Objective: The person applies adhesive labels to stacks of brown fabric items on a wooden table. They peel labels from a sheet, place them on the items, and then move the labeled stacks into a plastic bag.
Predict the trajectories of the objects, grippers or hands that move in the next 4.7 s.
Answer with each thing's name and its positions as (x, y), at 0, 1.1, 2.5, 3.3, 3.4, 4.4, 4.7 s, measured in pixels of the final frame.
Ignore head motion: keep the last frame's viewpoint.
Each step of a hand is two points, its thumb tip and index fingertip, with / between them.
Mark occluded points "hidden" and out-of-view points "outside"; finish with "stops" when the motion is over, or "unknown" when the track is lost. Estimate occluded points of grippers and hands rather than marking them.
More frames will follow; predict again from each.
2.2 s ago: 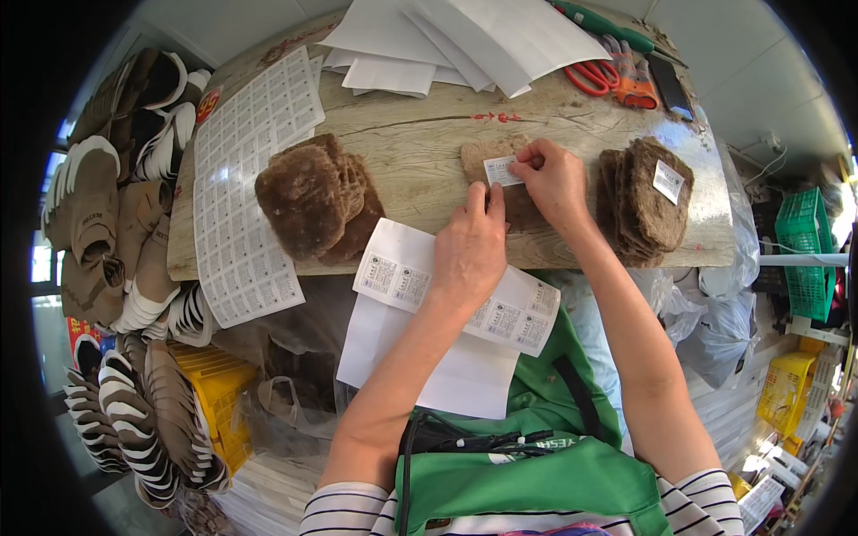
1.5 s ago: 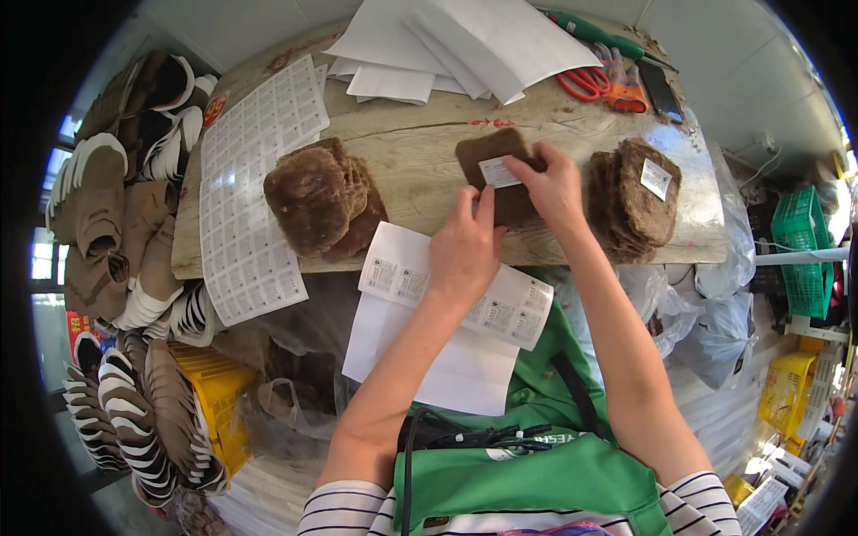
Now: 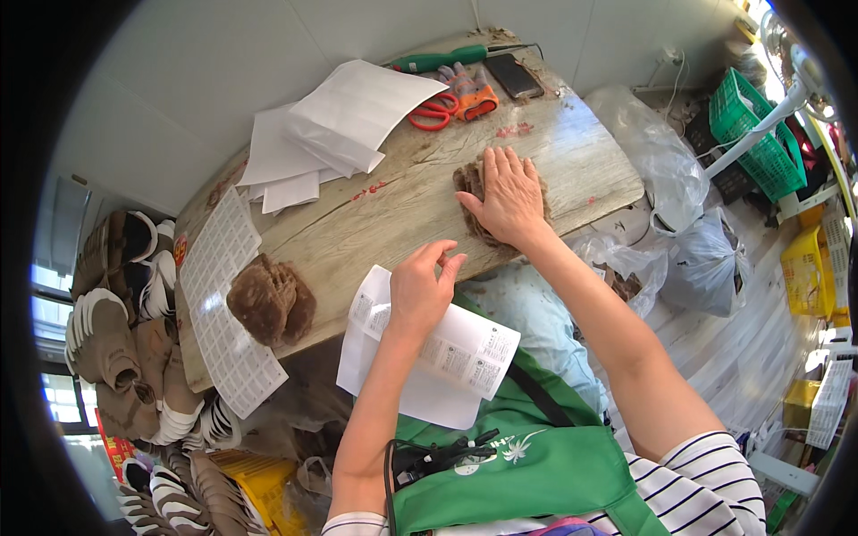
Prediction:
sheet of adhesive labels: (426, 351) (473, 314) (515, 362) (507, 364) stops
brown fabric piece: (499, 198) (513, 201) (619, 291) (623, 285) (623, 285) hidden hidden
stack of labeled brown fabric pieces: (499, 204) (519, 203) (621, 292) (629, 285) stops
small white label: hidden (499, 184) (614, 288) (619, 284) stops
left hand: (462, 258)/(452, 247) (489, 192)/(467, 198) (555, 300)/(560, 266) (547, 307)/(544, 274) (547, 306)/(544, 272) (548, 293)/(544, 266) (557, 294)/(549, 264)
right hand: (459, 197)/(491, 151) (492, 171)/(511, 186) (611, 289)/(605, 276) (661, 285)/(664, 288) (677, 286)/(678, 289) (687, 287)/(688, 294) (692, 291)/(702, 289)

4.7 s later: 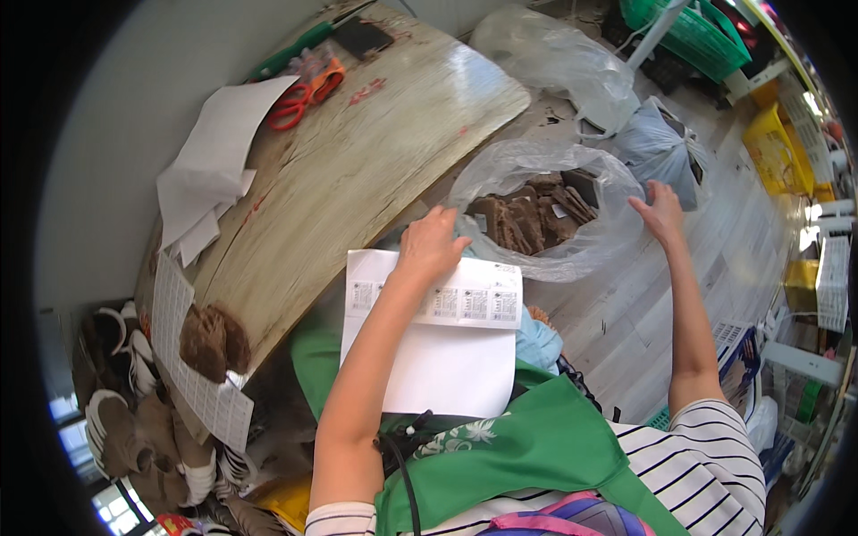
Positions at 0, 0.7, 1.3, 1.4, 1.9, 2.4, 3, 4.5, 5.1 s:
sheet of adhesive labels: (436, 332) (280, 398) (299, 377) (304, 379) (348, 361) (315, 384) (307, 389) (308, 360) (311, 357)
clear plastic bag: (543, 212) (522, 211) stops
stack of brown fabric pieces: (214, 343) (214, 343) (215, 324) (217, 316) (267, 256) (257, 268) stops
stack of brown fabric pieces: hidden hidden hidden hidden hidden (271, 217) (287, 237) (320, 217) (325, 216)
small white label: hidden hidden hidden hidden hidden hidden (279, 308) (317, 217) (320, 219)
left hand: (467, 243)/(452, 213) (273, 342)/(268, 361) (209, 345)/(233, 345) (213, 339)/(237, 336) (271, 280)/(271, 289) (228, 312)/(243, 328) (252, 295)/(249, 297) (358, 279)/(340, 248) (366, 271)/(329, 233)
right hand: (638, 193)/(649, 188) (342, 379)/(335, 357) (203, 303)/(215, 268) (208, 312)/(220, 281) (256, 253)/(274, 206) (248, 200)/(267, 195) (303, 308)/(284, 283) (337, 201)/(338, 193) (337, 209)/(343, 194)

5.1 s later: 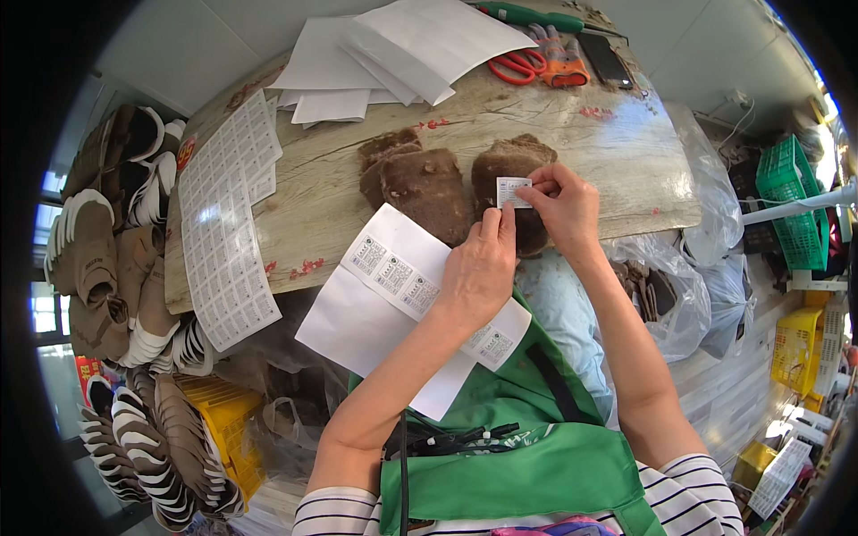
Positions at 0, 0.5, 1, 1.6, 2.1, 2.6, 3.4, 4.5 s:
sheet of adhesive labels: (399, 311) (405, 311) (401, 315) (405, 320) (405, 320) (400, 329) (382, 341) (429, 329)
stack of brown fabric pieces: (513, 192) (514, 195) (505, 192) (508, 192) (498, 192) (508, 200) (508, 196) (525, 173)
brown fabric piece: (511, 196) (511, 199) (504, 198) (506, 197) (553, 170) (605, 189) stops
small white label: (515, 193) (511, 193) (505, 191) (509, 189) (559, 156) (612, 180) stops
left hand: (510, 264)/(506, 209) (511, 266)/(506, 208) (507, 258)/(497, 204) (506, 253)/(489, 201) (502, 250)/(493, 214) (467, 225)/(460, 212) (315, 299)/(316, 287) (366, 283)/(329, 274)
right hand: (521, 191)/(534, 183) (526, 185)/(545, 159) (518, 189)/(532, 156) (519, 188)/(530, 165) (568, 156)/(559, 141) (491, 324)/(490, 279) (513, 194)/(544, 168) (468, 277)/(456, 219)

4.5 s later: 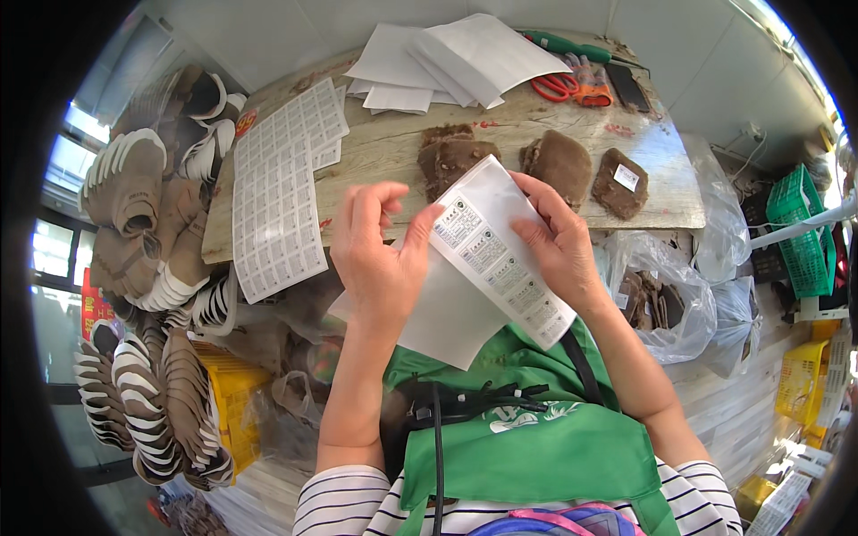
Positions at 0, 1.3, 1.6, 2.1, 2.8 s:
sheet of adhesive labels: (476, 268) (445, 236) (454, 253) (484, 266) (503, 247)
left hand: (436, 212)/(408, 199) (422, 236)/(417, 212) (454, 240)/(434, 208) (494, 187)/(488, 195) (539, 210)/(519, 201)
right hand: (512, 228)/(508, 179) (487, 204)/(492, 154) (443, 259)/(451, 215) (507, 195)/(515, 192) (543, 188)/(551, 184)

